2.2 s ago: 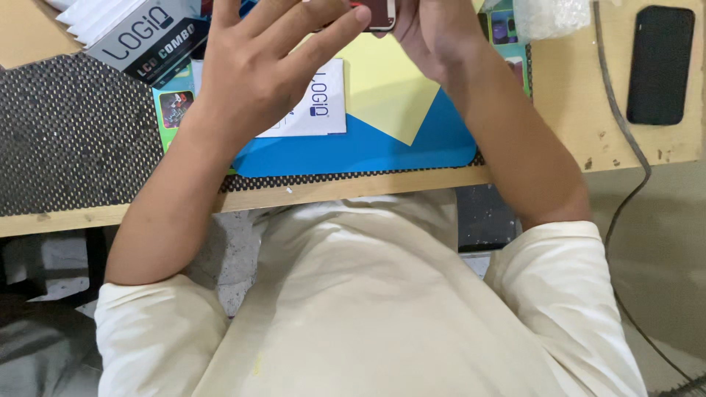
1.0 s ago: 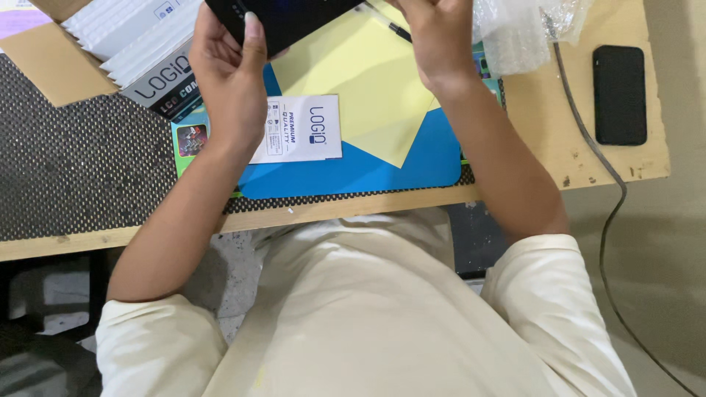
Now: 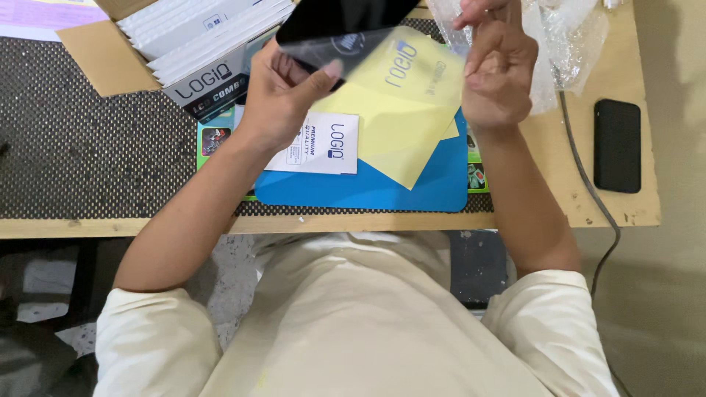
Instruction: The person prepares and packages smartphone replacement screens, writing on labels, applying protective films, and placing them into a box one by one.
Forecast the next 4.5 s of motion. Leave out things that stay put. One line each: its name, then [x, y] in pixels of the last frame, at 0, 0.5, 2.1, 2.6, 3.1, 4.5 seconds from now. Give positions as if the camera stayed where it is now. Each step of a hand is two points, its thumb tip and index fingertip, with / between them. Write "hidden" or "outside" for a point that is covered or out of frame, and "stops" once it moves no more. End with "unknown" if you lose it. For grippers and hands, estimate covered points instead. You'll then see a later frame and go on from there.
smartphone replacement screen: [342, 22] [363, 37] [378, 96] [380, 76] [344, 67] [403, 71]
clear printed plastic film: [392, 66] [376, 91] [375, 75] [379, 88] hidden hidden
left hand: [340, 74]/[327, 62] [318, 89]/[321, 56] [307, 72]/[310, 79] [310, 59]/[315, 76] [303, 58]/[325, 52] [336, 75]/[361, 66]

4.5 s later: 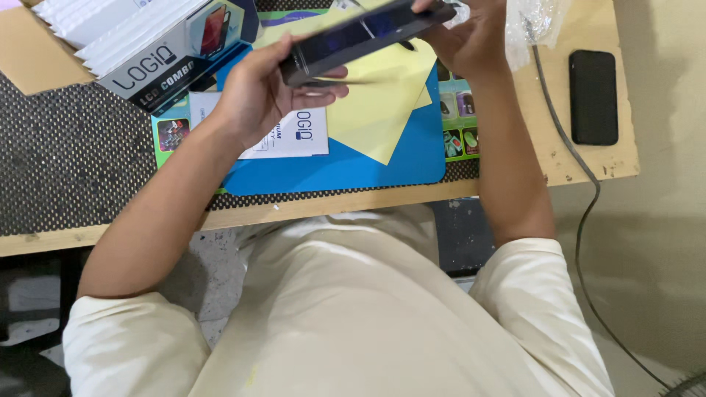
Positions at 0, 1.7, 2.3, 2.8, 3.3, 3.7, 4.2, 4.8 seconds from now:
smartphone replacement screen: [364, 40] [276, 31] [287, 33] [289, 25] [290, 26] [291, 28] [292, 24] [322, 30]
left hand: [290, 50]/[320, 39] [254, 32]/[266, 7] [267, 41]/[278, 19] [270, 39]/[283, 26] [271, 39]/[284, 28] [277, 42]/[286, 27] [276, 42]/[287, 23] [308, 64]/[314, 47]
right hand: [405, 32]/[420, 26] outside outside/[347, 3] outside/[349, 3] outside [336, 3]/outside unknown

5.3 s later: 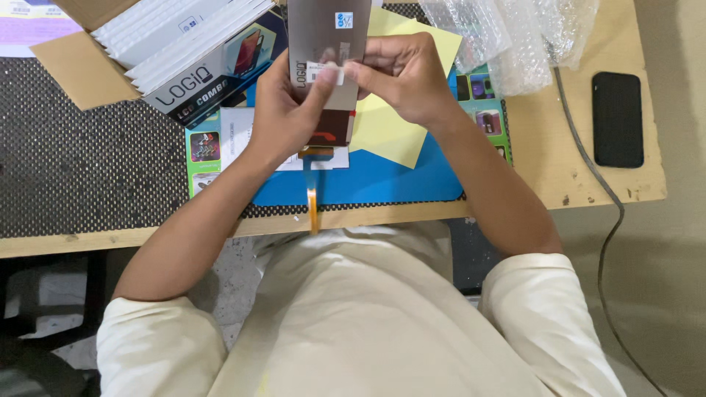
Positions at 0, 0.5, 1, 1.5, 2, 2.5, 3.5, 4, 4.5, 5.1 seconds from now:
smartphone replacement screen: [328, 61] [299, 58] [291, 43] [295, 51] [304, 64] [303, 65] [302, 63] [303, 61] [308, 56] [348, 90]
black and clear pen: hidden [374, 80] [384, 14] [424, 90] [421, 89] [417, 86] [411, 88] [412, 86] [462, 19] [443, 45]
small white barcode sticker: [324, 74] [295, 54] [293, 43] [307, 53] [319, 72] [317, 72] [313, 75] [314, 73] [314, 61] [348, 94]
left hand: [333, 80]/[333, 58] [312, 61]/[294, 33] [272, 49]/[268, 11] [306, 77]/[281, 35] [319, 97]/[295, 54] [319, 99]/[300, 63] [314, 99]/[302, 67] [315, 100]/[305, 70] [307, 80]/[299, 44] [336, 96]/[348, 62]
right hand: [350, 71]/[340, 61] [386, 114]/[384, 88] [404, 57]/[406, 47] [355, 74]/[381, 80] [368, 57]/[386, 90] [368, 58]/[387, 91] [367, 57]/[390, 89] [371, 58]/[396, 89] [412, 33]/[434, 50] [371, 78]/[358, 13]

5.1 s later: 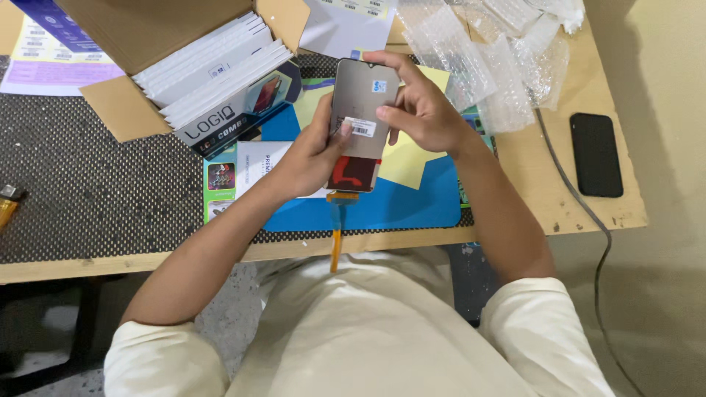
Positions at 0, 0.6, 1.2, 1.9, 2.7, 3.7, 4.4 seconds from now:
smartphone replacement screen: [360, 125] [429, 37] hidden hidden hidden hidden hidden
white LOGIQ paper sleeve: [268, 165] [330, 110] [315, 110] [230, 33] hidden hidden hidden
black and clear pen: [442, 88] [429, 103] stops
small white barcode sticker: [360, 128] [440, 25] hidden hidden hidden hidden hidden
LOGIQ LCD combo box: [221, 86] [221, 86] [221, 86] [221, 86] [230, 86] [312, 112] [307, 117]
left hand: [351, 129]/[360, 101] [355, 144]/[330, 80] [357, 128]/[317, 63] [224, 45]/[217, 23] [269, 138]/[264, 91] [258, 130]/[254, 111] [280, 174]/[284, 128]
right hand: [380, 115]/[370, 61] [464, 49]/[487, 8] [351, 113]/[342, 83] [316, 86]/[301, 47] [308, 117]/[330, 109] [379, 105]/[369, 98] [361, 146]/[365, 135]

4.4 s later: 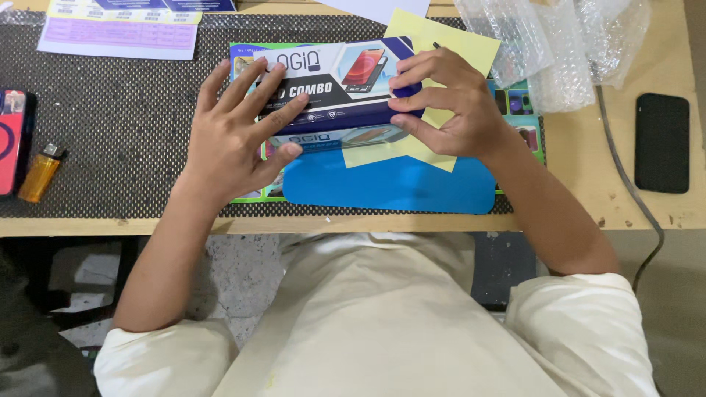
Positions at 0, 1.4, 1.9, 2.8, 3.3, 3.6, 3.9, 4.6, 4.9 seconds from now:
LOGIQ LCD combo box: [334, 94] hidden outside stops
LOGIQ LCD combo box: hidden outside outside outside outside outside outside [361, 88] [359, 96]
right hand: [391, 125]/[396, 113] [468, 63]/[438, 63] [411, 87]/[404, 87] [395, 121]/[384, 115] outside outside outside [426, 117]/[418, 46] [415, 126]/[414, 22]

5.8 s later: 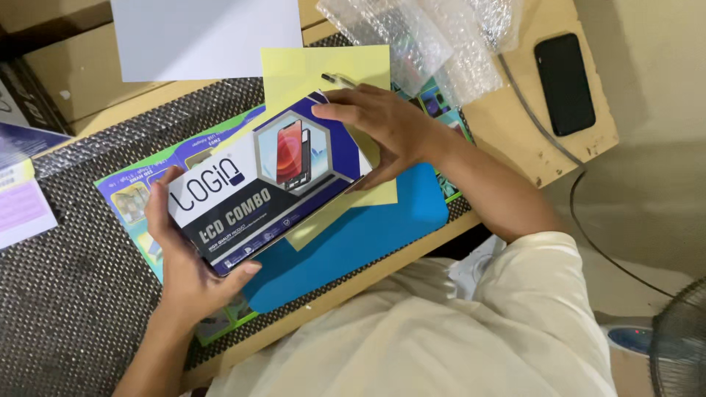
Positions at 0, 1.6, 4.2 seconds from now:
LOGIQ LCD combo box: [267, 183] [252, 281] [220, 251]
left hand: [256, 274]/[161, 192] [224, 354]/[120, 301] [209, 302]/[119, 241]
right hand: [349, 201]/[320, 123] [340, 279]/[313, 208] unknown

